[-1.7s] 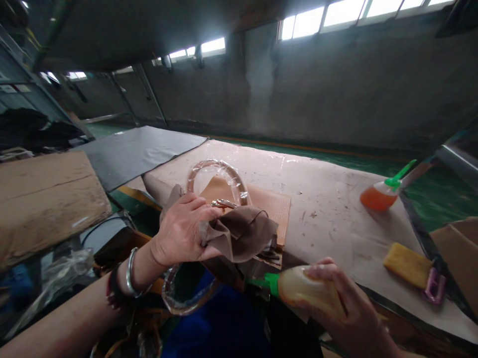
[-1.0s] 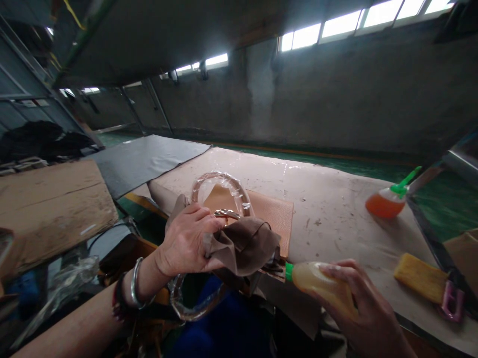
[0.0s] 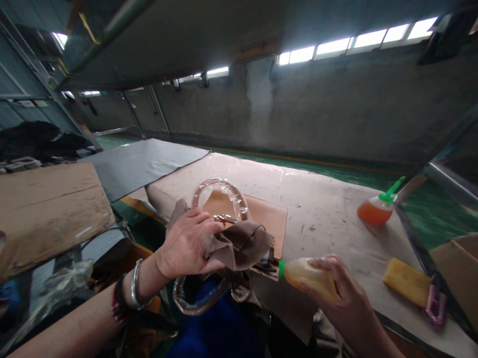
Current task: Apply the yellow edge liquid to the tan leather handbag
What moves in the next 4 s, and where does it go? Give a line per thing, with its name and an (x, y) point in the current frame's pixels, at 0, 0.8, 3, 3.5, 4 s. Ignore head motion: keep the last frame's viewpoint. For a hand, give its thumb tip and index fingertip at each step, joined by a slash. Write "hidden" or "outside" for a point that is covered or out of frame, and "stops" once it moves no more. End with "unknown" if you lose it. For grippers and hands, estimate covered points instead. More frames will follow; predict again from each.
tan leather handbag: (243, 234) (242, 228) hidden (250, 252) (246, 248)
yellow squeeze bottle with green nozzle: (308, 278) (312, 245) (348, 242) (358, 243) (366, 244)
left hand: (231, 255)/(225, 233) (228, 246)/(222, 224) unknown
right hand: (304, 275)/(311, 268) (311, 242)/(317, 240) (389, 235)/(345, 226) unknown

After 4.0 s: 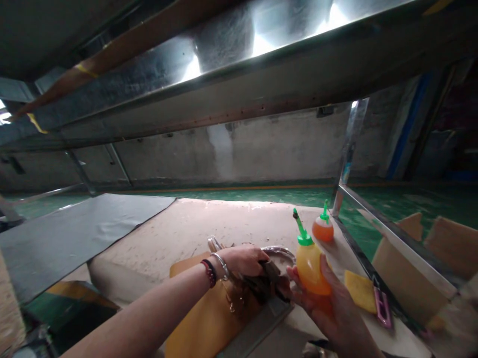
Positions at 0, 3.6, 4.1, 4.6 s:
tan leather handbag: (218, 310) hidden (221, 343) (221, 342)
yellow squeeze bottle with green nozzle: (311, 268) (312, 291) (309, 299) hidden
right hand: (319, 258)/(310, 258) (319, 292)/(310, 280) (317, 300)/(306, 284) unknown

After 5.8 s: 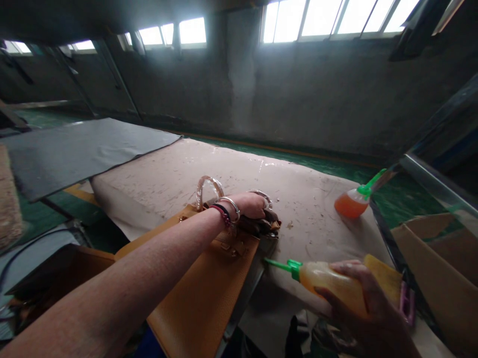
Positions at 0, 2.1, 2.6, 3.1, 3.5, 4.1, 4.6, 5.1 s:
tan leather handbag: (209, 278) hidden (206, 278) (202, 267) (197, 253) (208, 223) (211, 225) (213, 224)
yellow squeeze bottle with green nozzle: (329, 285) (321, 320) (303, 355) (330, 352) (342, 346) (373, 274) (362, 254) (345, 261)
right hand: (325, 287)/(333, 273) (313, 328)/(316, 308) (301, 352)/(304, 330) (323, 350)/(334, 328) (338, 341)/(343, 314) (359, 273)/(387, 255) (348, 256)/(377, 240) (332, 264)/(352, 244)

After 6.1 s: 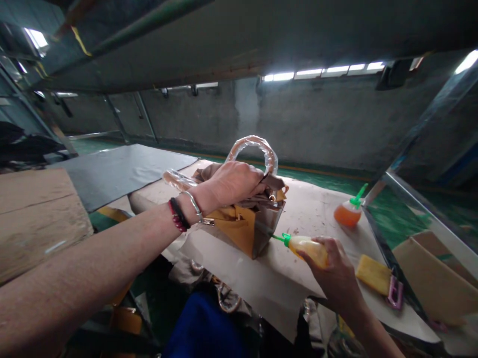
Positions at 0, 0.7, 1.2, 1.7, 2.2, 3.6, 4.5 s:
yellow squeeze bottle with green nozzle: (307, 250) (309, 246) (306, 256) (308, 252) (301, 261) (309, 250) (301, 259)
left hand: (263, 184)/(253, 183) (258, 188)/(248, 186) (261, 198)/(251, 194) (241, 207)/(232, 202) (246, 206)/(235, 202) stops

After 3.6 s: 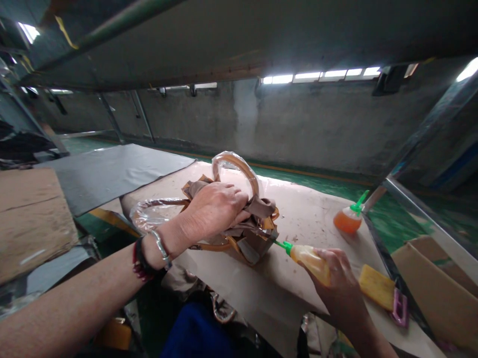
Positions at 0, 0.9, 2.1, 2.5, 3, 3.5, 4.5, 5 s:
tan leather handbag: (235, 225) (233, 227) (232, 230) (229, 235) (235, 232) stops
yellow squeeze bottle with green nozzle: (309, 262) (301, 272) (306, 274) (303, 276) (302, 268) (304, 272) (295, 258) (300, 263)
left hand: (249, 213)/(236, 209) (247, 214)/(235, 212) (230, 235)/(221, 241) (220, 247)/(226, 235) (226, 261)/(229, 243) (221, 261)/(222, 248) (227, 260)/(228, 247) (227, 259)/(228, 248)
right hand: (305, 265)/(310, 256) (297, 267)/(304, 260) (302, 277)/(310, 269) (303, 274)/(310, 268) (301, 267)/(306, 262) (303, 266)/(309, 266) (303, 264)/(294, 254) (298, 261)/(301, 255)

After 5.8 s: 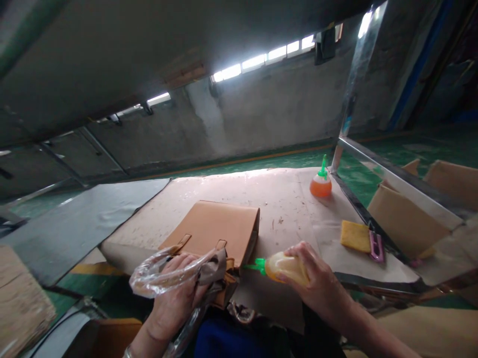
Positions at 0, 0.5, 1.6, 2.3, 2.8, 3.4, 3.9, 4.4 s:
yellow squeeze bottle with green nozzle: (285, 270) (282, 281) (286, 266) (287, 257) (286, 253) (285, 270) (281, 292) (275, 289)
right hand: (283, 258)/(287, 254) (278, 285)/(284, 275) (284, 272)/(284, 265) (284, 257)/(288, 252) (287, 252)/(286, 248) (286, 269)/(287, 263) (279, 284)/(283, 273) (271, 298)/(276, 285)

